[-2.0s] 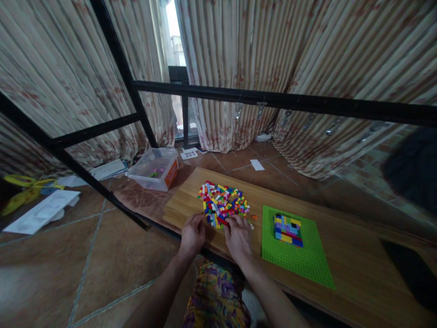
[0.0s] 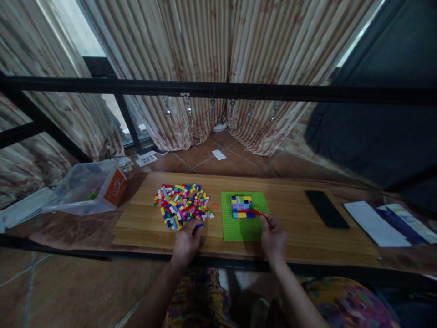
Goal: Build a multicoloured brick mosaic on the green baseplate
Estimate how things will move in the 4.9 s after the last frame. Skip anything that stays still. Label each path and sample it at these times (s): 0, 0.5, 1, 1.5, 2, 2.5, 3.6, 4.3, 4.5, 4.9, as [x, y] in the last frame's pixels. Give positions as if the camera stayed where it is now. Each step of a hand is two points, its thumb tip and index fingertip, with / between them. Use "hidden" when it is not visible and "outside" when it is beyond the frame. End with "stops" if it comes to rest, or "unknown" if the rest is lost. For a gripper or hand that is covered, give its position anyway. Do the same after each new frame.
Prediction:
right hand: [263, 217]/[261, 216] [255, 214]/[255, 213] [257, 210]/[255, 209] [252, 205]/[251, 207] [252, 206]/[250, 210] [247, 219]/[242, 219] [257, 201]/[256, 205] [249, 201]/[250, 204] [253, 197]/[252, 205] [252, 198]/[251, 206]

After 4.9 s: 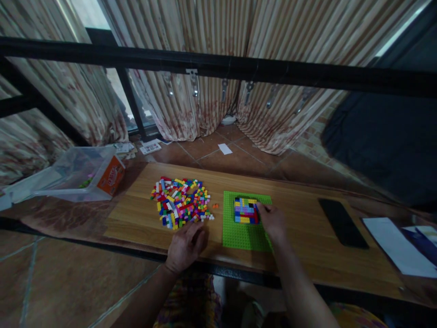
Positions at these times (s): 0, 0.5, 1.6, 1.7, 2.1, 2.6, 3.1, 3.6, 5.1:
long red brick: hidden hidden hidden hidden hidden [188, 208] [194, 206] [207, 228] [206, 237]
left hand: [202, 234]/[205, 226] [203, 234]/[205, 227] [200, 234]/[204, 233] [200, 234]/[204, 233] [200, 235]/[204, 233] [201, 237]/[204, 234] [202, 236]/[205, 236] [199, 229]/[203, 223] [205, 229]/[205, 237]
right hand: [258, 202]/[256, 210] [259, 202]/[255, 211] [210, 220]/[211, 215] [211, 218]/[210, 216] [214, 214]/[212, 212] [193, 210]/[187, 207] [193, 209]/[190, 206] [210, 225]/[206, 226] [210, 223]/[206, 227]

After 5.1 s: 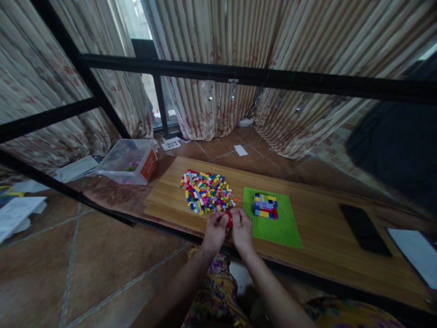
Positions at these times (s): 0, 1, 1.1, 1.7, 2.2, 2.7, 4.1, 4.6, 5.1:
long red brick: [229, 221] [226, 217] [225, 218] [217, 217] [228, 217] [264, 226] [275, 211] [276, 212] [236, 216]
left hand: [230, 214]/[229, 221] [225, 210]/[225, 215] [223, 211]/[223, 217] [220, 214]/[216, 215] [231, 222]/[232, 214] [228, 222]/[227, 217] [223, 218]/[223, 215] [221, 218]/[225, 217] [226, 228]/[226, 228]

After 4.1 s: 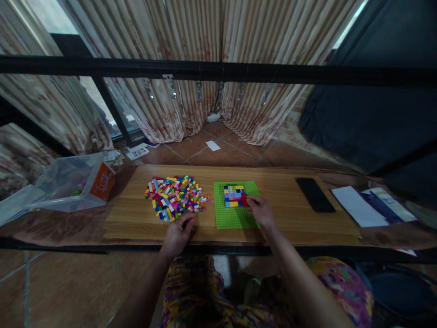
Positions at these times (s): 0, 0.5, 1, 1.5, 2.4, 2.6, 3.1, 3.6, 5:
long red brick: [244, 200] [245, 200] [208, 215] [199, 215] stops
small yellow brick: hidden hidden hidden hidden [150, 207] [167, 212] [220, 229] [250, 201] [243, 196]
left hand: [194, 221]/[196, 217] [193, 222]/[197, 219] [197, 230]/[198, 231] [179, 230]/[185, 227] [153, 211]/[154, 203] [159, 215]/[157, 208] [217, 237]/[223, 220] [204, 227]/[207, 220] [200, 225]/[202, 224]
right hand: [247, 198]/[244, 199] [244, 203]/[246, 202] [214, 218]/[210, 218] [204, 216]/[201, 215] [195, 237]/[189, 241] [196, 235]/[192, 235] [217, 235]/[217, 233] [252, 203]/[247, 203] [244, 195]/[243, 198]

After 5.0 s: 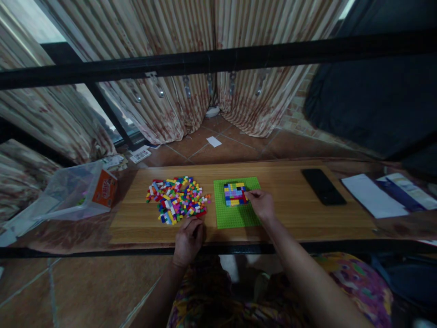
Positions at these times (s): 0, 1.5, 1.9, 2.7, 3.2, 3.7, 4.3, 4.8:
small orange brick: hidden hidden hidden hidden [207, 202] [248, 206] [248, 199] [249, 199]
left hand: [202, 226]/[204, 225] [197, 237]/[202, 238] [198, 229]/[199, 221] [200, 230]/[203, 228] [200, 227]/[203, 222] stops
right hand: [246, 193]/[245, 196] [203, 213]/[199, 214] [202, 219]/[200, 219] [208, 208]/[203, 208] [211, 207]/[207, 210] [248, 207]/[246, 206] [248, 201]/[246, 200] [247, 199]/[247, 200]

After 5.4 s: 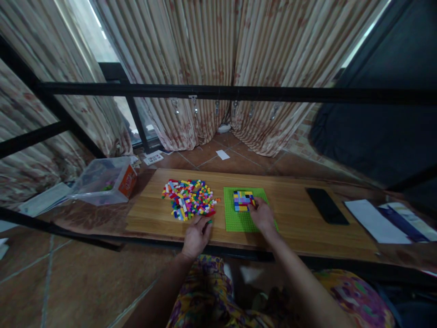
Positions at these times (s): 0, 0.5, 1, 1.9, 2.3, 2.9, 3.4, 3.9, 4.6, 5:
long red brick: [210, 213] [210, 213] [210, 213] [245, 210] [255, 200] [254, 197] [255, 197] [254, 196] [253, 198] [252, 200]
left hand: [210, 225]/[213, 221] [210, 225]/[213, 221] [211, 226]/[214, 223] [205, 221]/[208, 219] [205, 220]/[207, 215] [206, 221]/[208, 217] [206, 221]/[208, 217] [206, 221]/[209, 217] [234, 221]/[236, 214] [244, 208]/[245, 210]
right hand: [251, 204]/[251, 199] [255, 200]/[249, 194] [224, 220]/[218, 217] [246, 212]/[242, 211] [260, 206]/[258, 205] [252, 200]/[249, 200] [253, 203]/[253, 202] [252, 200]/[253, 201] stops

